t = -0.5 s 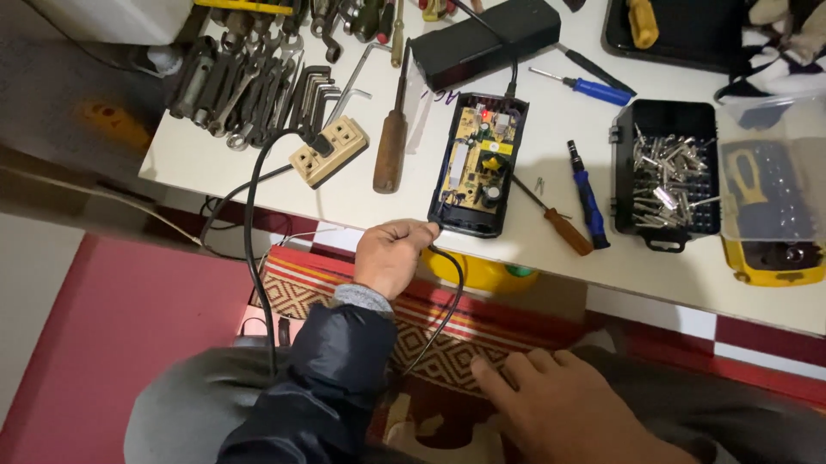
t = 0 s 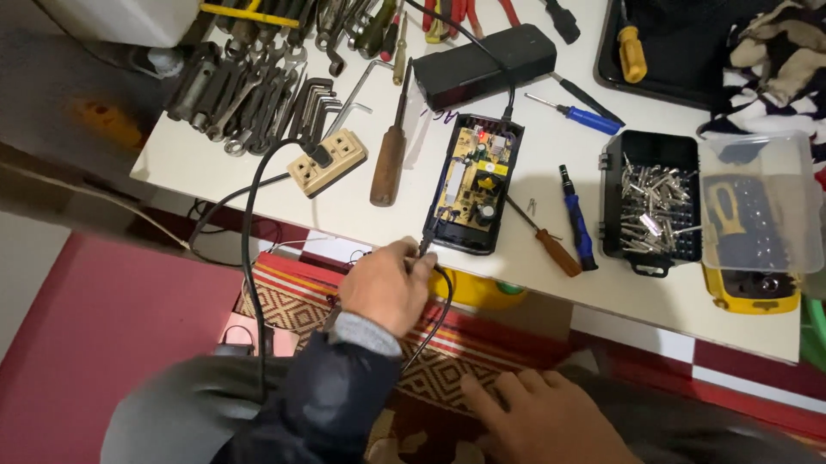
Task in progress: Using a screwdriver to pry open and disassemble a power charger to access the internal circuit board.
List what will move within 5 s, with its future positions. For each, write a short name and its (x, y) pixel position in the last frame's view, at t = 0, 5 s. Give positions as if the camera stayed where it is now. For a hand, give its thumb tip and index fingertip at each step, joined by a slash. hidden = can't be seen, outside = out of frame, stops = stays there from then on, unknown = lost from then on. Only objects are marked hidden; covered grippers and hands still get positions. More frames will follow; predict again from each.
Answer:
left hand: (425, 260)/(415, 256) (428, 279)/(418, 251)

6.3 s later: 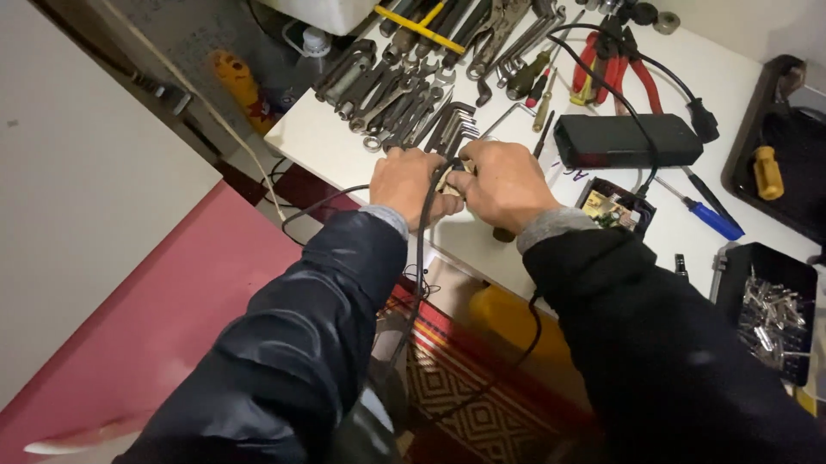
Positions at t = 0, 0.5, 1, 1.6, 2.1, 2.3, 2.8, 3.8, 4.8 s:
open black charger with circuit board: (609, 211) (609, 211) (609, 211) (609, 211) (609, 211) (634, 262) (635, 265) (594, 263) (593, 262)
black power cord with plug: (454, 164) (463, 165) (453, 252) (441, 354) (469, 371) (460, 395) (435, 463) stops
beige power strip: (450, 179) (442, 181) (447, 188) (475, 193) stops
small screwdriver with orange-brown handle: (690, 344) (690, 344) (690, 344) (690, 344) (690, 344) (690, 344) (690, 344) (659, 348) (710, 362)
left hand: (455, 208)/(444, 167) (438, 196)/(441, 173) (460, 202)/(439, 185) (487, 207)/(466, 172) (596, 321)/(554, 277) (617, 332)/(572, 257) (640, 334)/(597, 240) (572, 332)/(524, 239) (571, 327)/(524, 240)
right hand: (458, 175)/(464, 160) (464, 173)/(470, 170) (473, 121)/(486, 112) (454, 357)/(459, 354) (465, 394)/(469, 394) (509, 458)/(515, 437) (749, 390)/(729, 348) (656, 362)/(664, 363) (708, 289)/(705, 293)

